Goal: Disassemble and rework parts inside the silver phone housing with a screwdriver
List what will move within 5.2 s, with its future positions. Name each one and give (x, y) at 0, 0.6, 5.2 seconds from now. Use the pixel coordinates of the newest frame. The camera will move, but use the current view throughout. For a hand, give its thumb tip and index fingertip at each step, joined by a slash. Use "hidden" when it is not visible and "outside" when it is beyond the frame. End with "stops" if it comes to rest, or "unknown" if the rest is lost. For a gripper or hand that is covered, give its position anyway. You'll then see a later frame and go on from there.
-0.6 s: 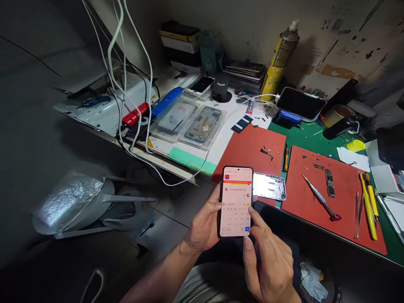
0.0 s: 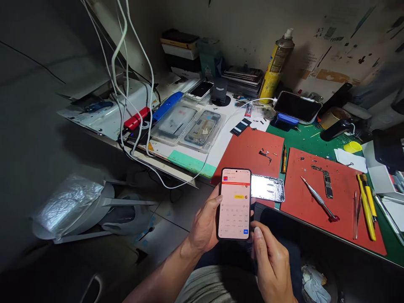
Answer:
black smartphone with lit screen: (234, 204) (235, 208) (203, 121)
silver screwdriver with red cap: (319, 199) (319, 199) (319, 190)
left hand: (224, 194)/(235, 180) (229, 197)/(236, 184) (250, 199)/(257, 175)
right hand: (256, 235)/(247, 229) (252, 238)/(236, 229) (321, 189)/(327, 187)

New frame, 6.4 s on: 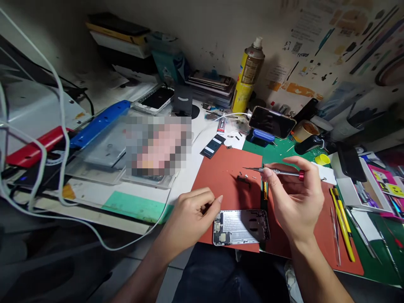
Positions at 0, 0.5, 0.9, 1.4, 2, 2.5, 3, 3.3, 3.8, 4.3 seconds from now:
silver screwdriver with red cap: (276, 172) (265, 172) (280, 167) (282, 168) (270, 217) (267, 218) (267, 218) (266, 218) (265, 218) (277, 214)
right hand: (267, 173)/(282, 162) (260, 174)/(271, 164) (277, 166)/(289, 161) (277, 166)/(289, 162) (276, 214)/(288, 205) (268, 217)/(280, 208) (267, 217)/(279, 209) (266, 217)/(278, 209) (264, 217)/(276, 210) (277, 211)/(288, 208)

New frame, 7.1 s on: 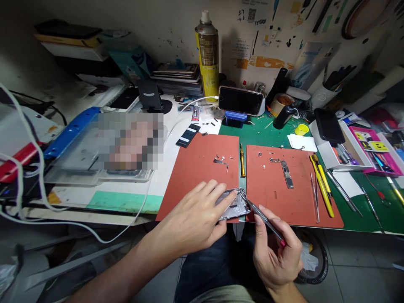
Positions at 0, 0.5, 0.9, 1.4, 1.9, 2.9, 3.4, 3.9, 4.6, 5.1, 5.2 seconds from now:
silver phone housing: (230, 205) (227, 206) (227, 203) (225, 204) (221, 205) (221, 204) (225, 205) stops
silver screwdriver with red cap: (264, 219) (279, 211) (277, 207) (307, 192) (305, 192) (305, 195) stops
metal tweezers: (315, 199) (315, 199) (315, 199) (315, 199) (315, 199) (310, 215) (273, 199) (268, 195) (265, 202) (260, 215) (260, 215)
left hand: (221, 215)/(236, 195) (222, 217)/(234, 199) (229, 222)/(235, 193) (220, 218)/(228, 188) (210, 217)/(220, 190) (215, 216)/(221, 190) (227, 194)/(225, 194) (230, 193)/(226, 198) (227, 191)/(223, 201) (223, 189)/(222, 200) (222, 189)/(221, 200)
right hand: (254, 220)/(275, 218) (271, 213)/(286, 213) (277, 210)/(286, 205) (309, 201)/(309, 190) (313, 198)/(312, 195) (313, 216)/(318, 219) (260, 202)/(260, 196) (255, 197)/(253, 193) (252, 200)/(248, 192) (248, 206)/(245, 197) (249, 207)/(246, 198)

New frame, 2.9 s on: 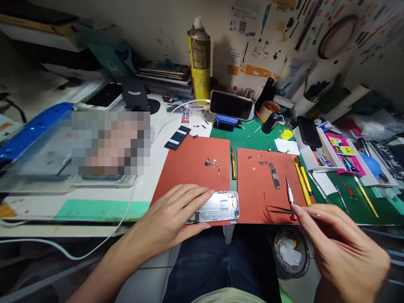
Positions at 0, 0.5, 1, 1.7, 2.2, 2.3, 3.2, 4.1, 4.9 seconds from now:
silver phone housing: (213, 207) (217, 208) (219, 209) (218, 208) (218, 207) (218, 207) (222, 209) (217, 206) hidden
metal tweezers: (295, 213) (264, 200) (259, 196) (257, 203) (251, 215) (251, 215) (249, 216) (323, 219) (313, 183)
left hand: (207, 220)/(213, 193) (219, 197)/(217, 198) (221, 196)/(218, 201) (219, 194)/(215, 204) (215, 193)/(214, 203) (214, 192)/(213, 204) (220, 191)/(219, 201) (225, 190)/(216, 198) unknown
right hand: (298, 213)/(302, 216) (251, 204)/(251, 197) (247, 198)/(245, 195) (243, 201)/(240, 195) (240, 208)/(238, 199) (240, 208)/(238, 200) (238, 206)/(240, 202) (311, 217)/(319, 213) (302, 193)/(297, 187)

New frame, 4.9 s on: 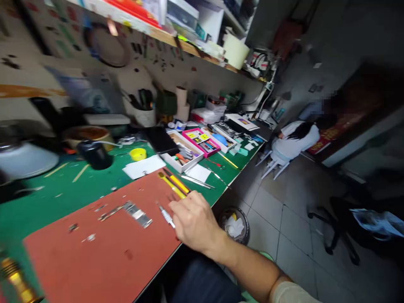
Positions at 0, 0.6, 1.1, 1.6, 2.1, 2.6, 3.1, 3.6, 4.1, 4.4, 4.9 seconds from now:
silver screwdriver with red cap: (167, 217) (167, 217) (167, 217) (165, 224) (162, 238) (146, 270) (144, 263) (143, 278) outside outside outside
metal tweezers: (172, 199) (169, 201) (147, 220) (124, 246) stops
right hand: (175, 212)/(171, 209) (179, 215)/(176, 214) (176, 214)/(182, 210) (166, 236)/(180, 228) (170, 253)/(176, 242) (141, 277)/(154, 264) (130, 271)/(152, 250) (127, 288)/(153, 261) outside outside outside

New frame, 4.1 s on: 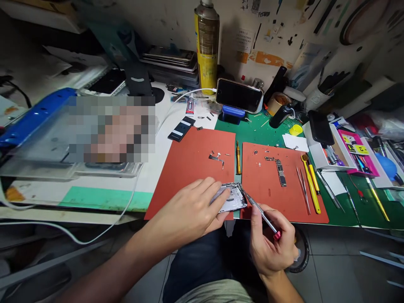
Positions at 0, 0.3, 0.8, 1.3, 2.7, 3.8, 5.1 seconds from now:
silver phone housing: (226, 199) (226, 199) (227, 199) (227, 199) (225, 199) (225, 198) (213, 202)
silver screwdriver with red cap: (261, 213) (259, 213) (259, 212) (259, 212) (248, 211) (249, 212) (247, 176)
left hand: (224, 207)/(229, 192) (225, 209)/(232, 190) (225, 209)/(231, 191) (225, 209)/(232, 191) (225, 209)/(233, 190) (226, 209)/(233, 190) (192, 184)/(191, 196)
right hand: (253, 209)/(267, 209) (252, 210)/(265, 209) (250, 210)/(263, 209) (251, 210)/(263, 210) (242, 213)/(247, 215) (247, 213)/(254, 212) (245, 177)/(255, 168)

